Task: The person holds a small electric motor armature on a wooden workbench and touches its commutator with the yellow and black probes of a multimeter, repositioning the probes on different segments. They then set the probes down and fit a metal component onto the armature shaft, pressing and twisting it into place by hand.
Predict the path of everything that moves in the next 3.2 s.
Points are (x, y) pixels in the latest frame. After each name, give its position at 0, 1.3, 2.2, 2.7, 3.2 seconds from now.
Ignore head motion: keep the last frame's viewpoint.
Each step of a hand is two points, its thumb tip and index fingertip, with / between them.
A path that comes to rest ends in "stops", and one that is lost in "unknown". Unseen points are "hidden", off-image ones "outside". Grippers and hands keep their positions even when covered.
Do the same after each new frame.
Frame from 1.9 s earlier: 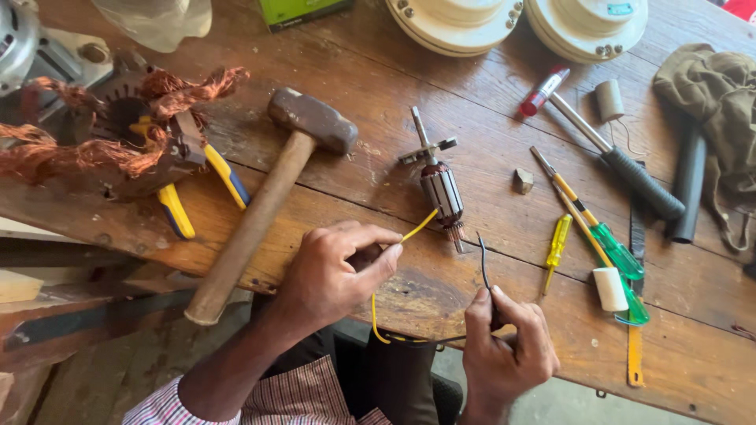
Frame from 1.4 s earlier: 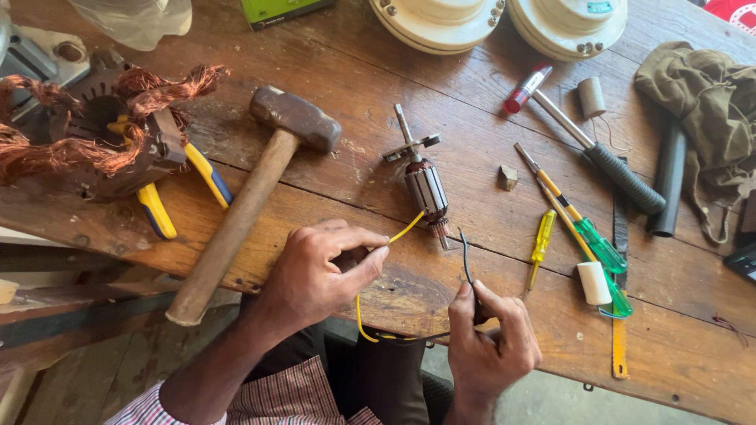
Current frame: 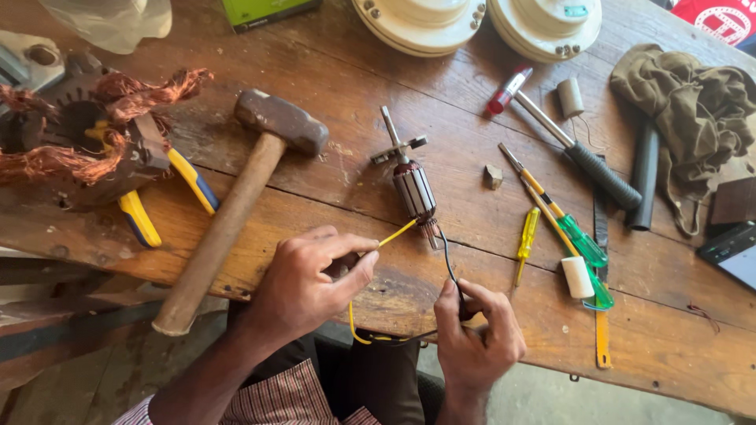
yellow probe wire: (380, 244) (381, 247) (374, 239) (376, 239) (385, 275)
black probe wire: (452, 274) (449, 280) (455, 269) (450, 270) (535, 343)
left hand: (373, 267)/(373, 247) (374, 268)/(373, 250) (369, 253)/(366, 236) (368, 252)/(368, 236) (386, 297)/(395, 304)
right hand: (453, 285)/(465, 283) (450, 292)/(462, 293) (454, 278)/(466, 275) (450, 273)/(462, 266) (497, 362)/(497, 348)

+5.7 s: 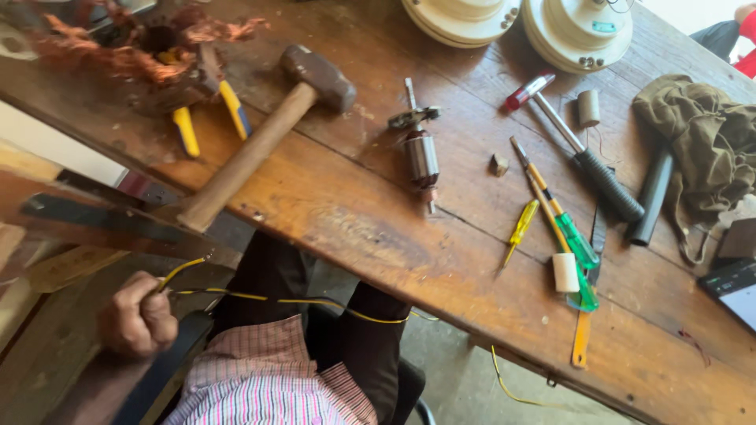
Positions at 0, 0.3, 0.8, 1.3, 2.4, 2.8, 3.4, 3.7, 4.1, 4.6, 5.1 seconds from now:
electric motor armature: (422, 157) (422, 157) (422, 157) (422, 157) (451, 161) (432, 172) (435, 175) (434, 173) (433, 177) stops
yellow probe wire: (183, 269) (153, 286) (326, 322) stops
black probe wire: (189, 292) (164, 302) hidden hidden hidden hidden hidden hidden hidden hidden hidden
small grey metal piece: (499, 165) (499, 165) (499, 165) (511, 175) (526, 158) (495, 195) (451, 193) (455, 197) hidden hidden hidden
left hand: (162, 290)/(150, 276) (144, 293)/(140, 286) (121, 322)/(111, 318) (174, 315)/(167, 318) (440, 188)/(447, 139) (421, 157)/(453, 163) (421, 168)/(458, 160) (421, 175)/(456, 159) (421, 173)/(457, 161) stops
right hand: (591, 398)/(587, 390) (431, 402)/(430, 385) (487, 285)/(486, 270) (501, 159)/(509, 155) (528, 156)/(535, 149) (495, 204)/(503, 194) (451, 204)/(460, 187) (454, 205)/(462, 193) (449, 201)/(459, 188) (450, 206)/(460, 195) (443, 205)/(451, 197)

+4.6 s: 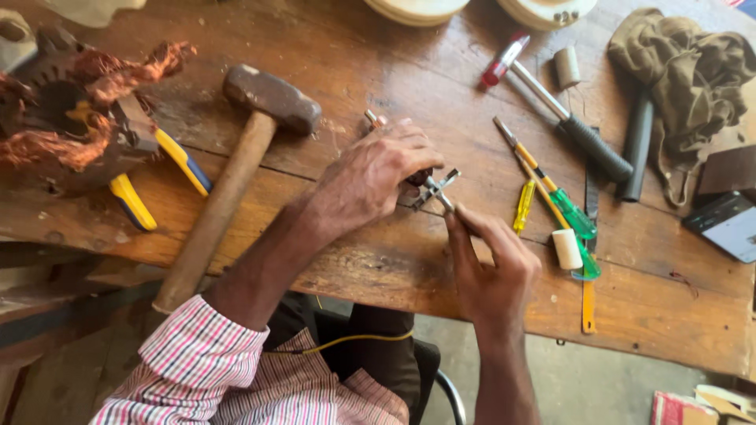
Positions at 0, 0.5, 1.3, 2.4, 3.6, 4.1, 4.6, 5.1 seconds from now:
electric motor armature: (419, 176) (419, 178) (413, 183) (423, 192) (415, 190) (405, 194) (407, 179) (406, 182)
left hand: (408, 178)/(444, 164) (409, 184)/(448, 167) (396, 183)/(440, 171) (409, 188)/(446, 178) (397, 193)/(450, 185) (390, 207)/(429, 180) (388, 223)/(419, 189) (398, 222)/(413, 182)
right hand: (452, 215)/(461, 202) (444, 214)/(452, 205) (445, 227)/(449, 215) (451, 231)/(461, 221) (454, 240)/(461, 226) (437, 240)/(447, 232) stops

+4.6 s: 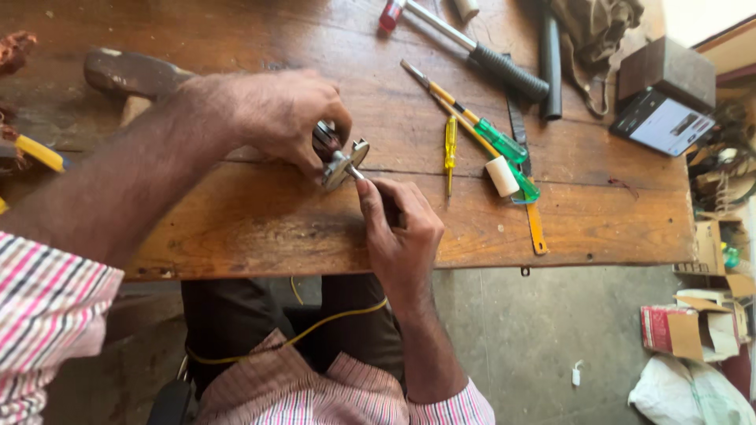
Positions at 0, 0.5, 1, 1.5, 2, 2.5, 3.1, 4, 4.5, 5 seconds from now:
electric motor armature: (325, 138) (326, 143) (332, 152) (335, 154) (337, 154) (333, 156) stops
small grey metal piece: hidden hidden hidden hidden hidden hidden hidden (391, 209) (370, 173) (377, 175)
left hand: (314, 186)/(341, 146) (326, 184)/(333, 141) (331, 191)/(333, 143) (336, 189)/(339, 140) (339, 186)/(346, 137) (334, 190)/(343, 138) stops
right hand: (365, 182)/(374, 177) (367, 185)/(373, 175) (374, 186)/(380, 176) (369, 186)/(373, 168) (365, 182)/(372, 156) (367, 179)/(368, 192) (360, 188)/(366, 176) (396, 199)/(390, 198) (371, 190)/(379, 174) (378, 191)/(381, 168)

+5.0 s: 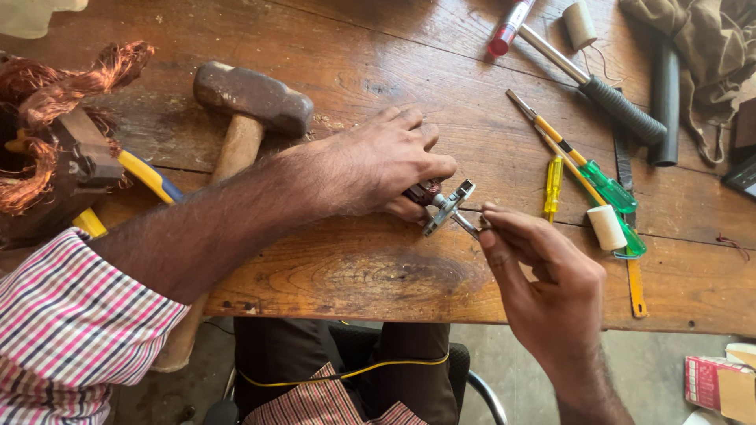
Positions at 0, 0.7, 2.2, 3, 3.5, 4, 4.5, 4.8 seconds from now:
electric motor armature: (423, 192) (417, 192) (407, 192) stops
left hand: (417, 229)/(438, 172) (413, 225)/(430, 174) (409, 225)/(421, 177) (402, 223)/(419, 176) (401, 226)/(415, 179) (402, 225)/(411, 185) stops
right hand: (484, 240)/(489, 214) (457, 222)/(461, 208) (471, 230)/(479, 217) outside (684, 176)/(742, 150) (746, 127)/outside (645, 166)/(681, 142) (702, 143)/(734, 119)

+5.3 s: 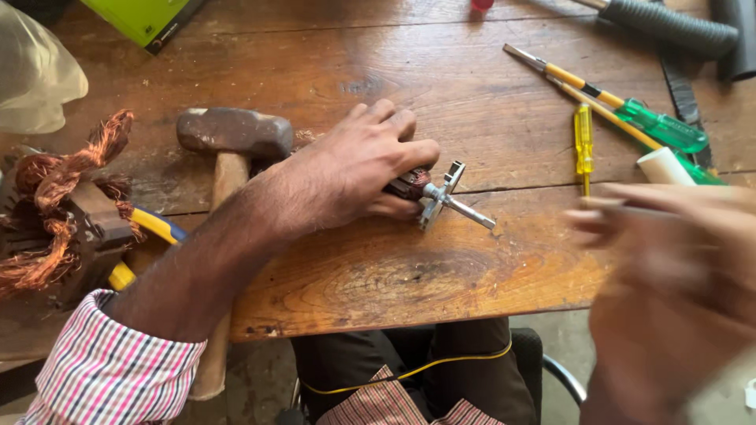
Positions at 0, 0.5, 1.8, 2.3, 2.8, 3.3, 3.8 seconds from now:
electric motor armature: (409, 184) (408, 153) (412, 166) (411, 165) (404, 164) (402, 164) (409, 165)
left hand: (418, 215)/(418, 169) (420, 186)/(415, 128) (422, 200)/(424, 142) stops
right hand: (606, 197)/(625, 178) (498, 169)/(493, 151) (470, 189)/(475, 171) (462, 189)/(468, 163) (455, 200)/(455, 174) (458, 195)/(464, 170) (462, 191)/(464, 170)

